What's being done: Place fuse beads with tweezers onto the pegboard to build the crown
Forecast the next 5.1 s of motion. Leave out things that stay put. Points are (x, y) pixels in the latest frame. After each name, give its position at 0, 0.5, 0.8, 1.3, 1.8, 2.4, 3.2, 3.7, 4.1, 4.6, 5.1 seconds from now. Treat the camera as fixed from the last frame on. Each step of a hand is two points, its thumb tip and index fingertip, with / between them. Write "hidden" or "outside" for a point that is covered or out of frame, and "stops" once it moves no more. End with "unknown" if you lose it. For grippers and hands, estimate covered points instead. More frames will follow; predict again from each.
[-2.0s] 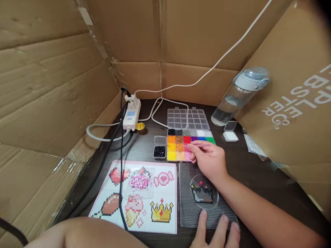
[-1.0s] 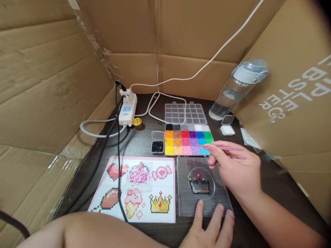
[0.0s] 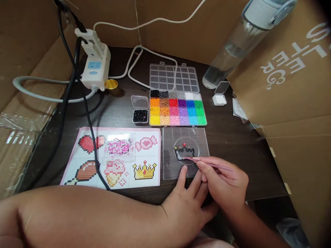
pink tweezers: (208, 163) (207, 164) (207, 164) (207, 164) (209, 162) (180, 106) (181, 115) (179, 107) (173, 107) (179, 106) (179, 107)
left hand: (209, 216)/(220, 202) (208, 217)/(219, 203) (208, 216)/(219, 202) (208, 217)/(218, 203) (211, 217)/(222, 201) (217, 199)/(207, 176) (214, 199)/(209, 177) (211, 200)/(208, 177) (212, 198)/(207, 176) (209, 193)/(208, 176) (212, 197)/(208, 177)
right hand: (199, 162)/(196, 158) (198, 162)/(194, 159) (197, 163)/(194, 159) (197, 162)/(193, 159) (200, 162)/(198, 157) (173, 105)/(172, 106) (173, 114)/(173, 115) (171, 107)/(172, 107) (165, 107)/(165, 108) (170, 105)/(172, 106) (171, 106)/(172, 107)

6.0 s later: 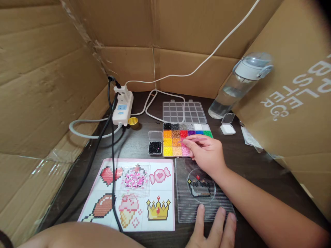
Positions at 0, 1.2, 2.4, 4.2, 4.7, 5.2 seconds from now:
pink tweezers: (192, 140) (232, 202) (230, 201) (194, 139) stops
left hand: outside/(235, 223) outside outside unknown
right hand: (184, 140)/(185, 140) (220, 199)/(216, 193) (219, 198)/(215, 194) (186, 139)/(186, 140) stops

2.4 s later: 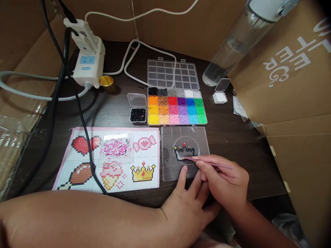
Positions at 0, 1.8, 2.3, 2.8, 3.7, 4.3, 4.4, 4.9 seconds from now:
pink tweezers: (208, 163) (180, 106) (179, 105) (180, 105) (212, 166) stops
right hand: (199, 161)/(195, 158) (171, 105)/(171, 107) (171, 105)/(172, 107) (172, 104)/(173, 106) (204, 167)/(201, 162) (201, 167)/(198, 161) stops

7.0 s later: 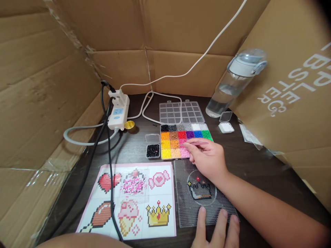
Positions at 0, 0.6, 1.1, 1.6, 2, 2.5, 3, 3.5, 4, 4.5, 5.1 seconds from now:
pink tweezers: (192, 143) (192, 144) (192, 144) (198, 143) (225, 155) (224, 151) (212, 147) (194, 147) (195, 150) (196, 150) (236, 178)
right hand: (185, 143)/(185, 145) (185, 143)/(184, 144) (184, 143)/(184, 144) (190, 142)/(189, 143) (211, 152)/(210, 152) (210, 149)/(209, 149) (204, 145)/(203, 146) (186, 147)/(187, 150) (188, 149)/(189, 153) (188, 149)/(189, 153) (222, 175)/(218, 174)

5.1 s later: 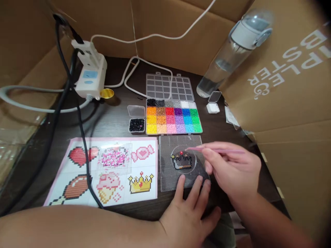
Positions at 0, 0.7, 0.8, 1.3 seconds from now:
pink tweezers: (215, 149) (208, 170) stops
right hand: (203, 147)/(200, 147) (199, 171)/(196, 166) stops

